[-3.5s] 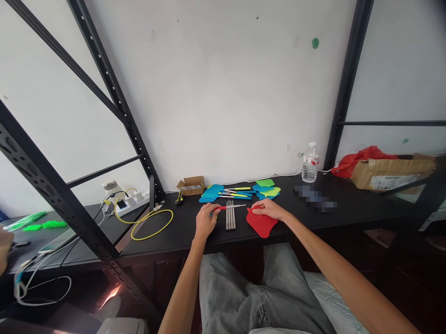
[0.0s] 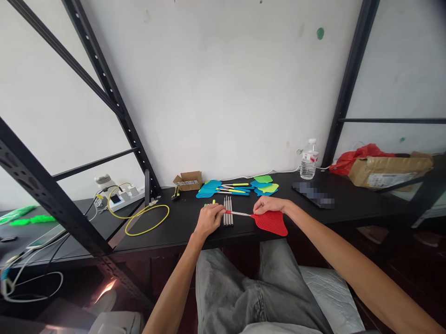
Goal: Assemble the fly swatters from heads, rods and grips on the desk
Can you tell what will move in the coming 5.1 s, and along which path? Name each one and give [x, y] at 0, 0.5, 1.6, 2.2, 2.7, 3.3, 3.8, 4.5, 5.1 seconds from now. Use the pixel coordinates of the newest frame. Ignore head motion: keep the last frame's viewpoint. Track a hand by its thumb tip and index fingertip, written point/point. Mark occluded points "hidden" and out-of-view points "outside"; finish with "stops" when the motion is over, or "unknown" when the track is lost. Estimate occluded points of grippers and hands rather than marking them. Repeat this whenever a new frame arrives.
red swatter head: [271, 223] [265, 200] [247, 173] [232, 165] [180, 178] [211, 181] [211, 185] stops
metal rod with red grip: [233, 212] [231, 205] [222, 192] [216, 194] [206, 196] [228, 187] [231, 190] stops
metal rod: [231, 211] [231, 211] [231, 211] [231, 211] [231, 211] [231, 211] [231, 211] [234, 212] [244, 194]
left hand: [224, 210]/[226, 213] [220, 205]/[220, 211] [211, 201]/[215, 202] [206, 201]/[209, 202] [208, 201]/[208, 198] [213, 207]/[213, 205] [216, 208]/[212, 210] [217, 206]/[214, 211] [214, 205]/[218, 200]
right hand: [257, 214]/[256, 216] [254, 198]/[248, 201] [247, 201]/[243, 204] [236, 196]/[233, 198] [210, 204]/[205, 200] [236, 189]/[232, 184] [231, 197]/[231, 197] [234, 211]/[239, 211] [245, 193]/[243, 196]

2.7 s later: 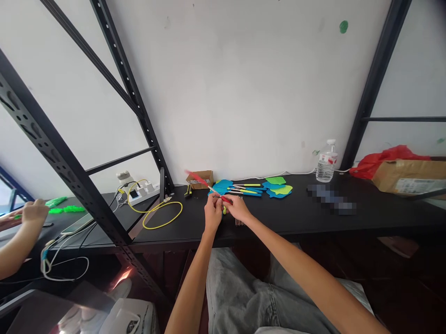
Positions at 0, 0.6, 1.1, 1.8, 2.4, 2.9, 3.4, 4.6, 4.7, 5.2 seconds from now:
red swatter head: [194, 176] [223, 180] [224, 184] stops
metal rod with red grip: [219, 195] [239, 187] [244, 190] stops
yellow-green grip: [224, 209] [224, 209] [224, 209] [230, 202] [233, 200] stops
metal rod: [243, 211] [243, 211] [243, 211] [246, 212] [257, 195] [255, 195] [256, 195] [248, 198] stops
left hand: [221, 199]/[221, 197] [225, 205]/[225, 204] [228, 207]/[223, 208] [229, 205]/[226, 210] [226, 204]/[230, 199] [229, 205]/[233, 202] stops
right hand: [223, 202]/[218, 198] [248, 189]/[244, 184] [244, 197]/[243, 197] [246, 210]/[251, 212] [258, 193]/[256, 196] [256, 193]/[254, 196] [256, 193]/[254, 196] [252, 196]/[250, 197] [252, 197]/[250, 199] [255, 194]/[253, 195]

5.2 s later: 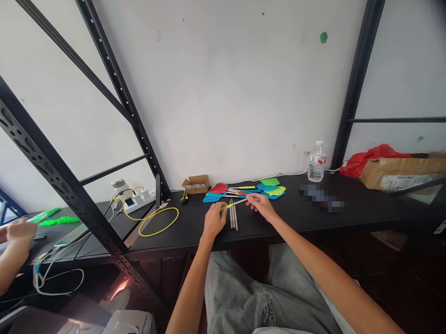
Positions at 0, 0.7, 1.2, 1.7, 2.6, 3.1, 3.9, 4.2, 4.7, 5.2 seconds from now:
yellow-green swatter head: [277, 191] [273, 195] [281, 189] [267, 195] [266, 196] [266, 196] [266, 197] stops
right hand: [249, 197]/[247, 198] [272, 195]/[279, 194] [282, 188]/[283, 187] [272, 193]/[268, 190] [269, 195]/[265, 191] [270, 196]/[266, 191] [270, 199]/[265, 195] [269, 200]/[265, 198] [268, 201]/[266, 204] [267, 201]/[265, 202]

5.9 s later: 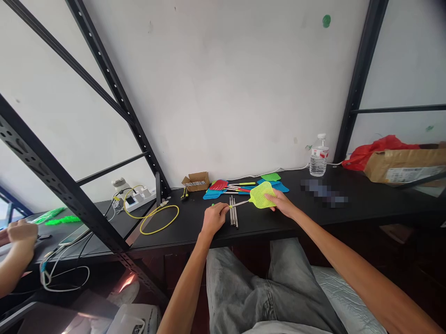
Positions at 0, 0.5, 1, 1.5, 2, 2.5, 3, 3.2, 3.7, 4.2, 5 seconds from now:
yellow-green swatter head: [262, 195] [263, 195] [251, 176] [194, 166] [202, 169] [218, 182] stops
yellow-green grip: [226, 208] [227, 209] [209, 206] [202, 204] [224, 190] [238, 189] [239, 188] [239, 188] [239, 188] hidden hidden
metal rod: [240, 204] [241, 203] [226, 193] [205, 190] [219, 181] [232, 186] [233, 186] [233, 186] [233, 186] hidden hidden
metal rod: [236, 212] [236, 212] [236, 212] [236, 212] [236, 212] [236, 212] [236, 212] [236, 212] [244, 209] [248, 196] [246, 200]
blue grip: hidden hidden hidden [190, 220] [190, 220] [198, 214] [203, 216] [204, 215] [203, 211] [219, 209] [222, 210]
left hand: [227, 207]/[230, 208] [231, 209]/[231, 206] [217, 201]/[220, 201] [210, 200]/[214, 200] [215, 203]/[217, 202] [217, 209]/[219, 205] [223, 210]/[220, 211] [223, 208]/[220, 211] [223, 204]/[221, 204] [226, 206]/[229, 202] [228, 207]/[231, 203]
right hand: [264, 195]/[262, 195] [266, 193]/[263, 193] [245, 201]/[241, 197] [214, 205]/[211, 202] [234, 188]/[233, 189] [247, 187]/[247, 189] [243, 189]/[244, 188] [233, 203]/[240, 204] [240, 202]/[244, 203] [258, 191]/[257, 193] [252, 195]/[252, 197]

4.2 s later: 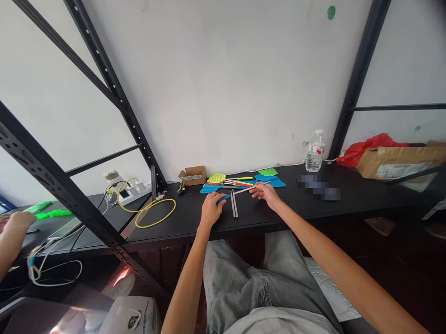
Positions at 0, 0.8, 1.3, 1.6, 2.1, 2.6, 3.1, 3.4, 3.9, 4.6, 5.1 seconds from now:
metal rod: [247, 189] [245, 193] [244, 197] [238, 189] [237, 189] [238, 190] [237, 190] [238, 189] [242, 192] stops
blue grip: [224, 199] [227, 199] [231, 199] [224, 194] [222, 195] [223, 195] [224, 195] [226, 195] [231, 195] stops
blue swatter head: [275, 184] [275, 184] [275, 184] [275, 182] [272, 181] [275, 183] [277, 175] [273, 178] [267, 185] stops
right hand: [257, 185]/[256, 187] [251, 189]/[251, 191] [247, 196]/[244, 196] [274, 179]/[278, 178] [280, 187]/[283, 186] [286, 181]/[288, 181] [279, 184]/[279, 188] [278, 187]/[278, 191] [277, 192]/[278, 197] stops

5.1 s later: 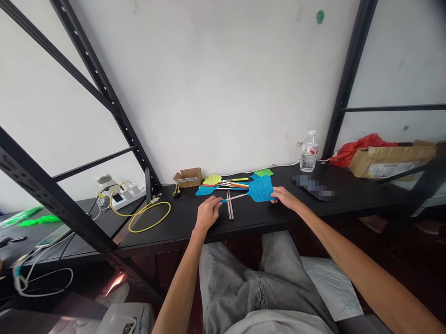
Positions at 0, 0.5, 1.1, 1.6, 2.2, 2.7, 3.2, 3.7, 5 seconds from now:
metal rod: [238, 197] [237, 197] [236, 198] [238, 197] [222, 174] [225, 186] [228, 184] hidden hidden
blue grip: [222, 201] [223, 201] [223, 203] [224, 204] [221, 197] [239, 188] [238, 190] hidden hidden
blue swatter head: [261, 189] [260, 189] [258, 190] [261, 187] [224, 152] [211, 181] [219, 174] hidden [210, 187]
left hand: [220, 202]/[225, 200] [221, 202]/[226, 201] [221, 203]/[226, 202] [229, 203]/[229, 200] [224, 182]/[223, 186] [232, 177]/[232, 180] [234, 179]/[231, 181] unknown
right hand: [271, 195]/[273, 199] [270, 194]/[273, 197] [268, 194]/[272, 199] [270, 189]/[273, 195] [274, 182]/[267, 187] [272, 183]/[266, 190] [270, 184]/[265, 191] [269, 185]/[265, 192] [248, 198]/[249, 202]

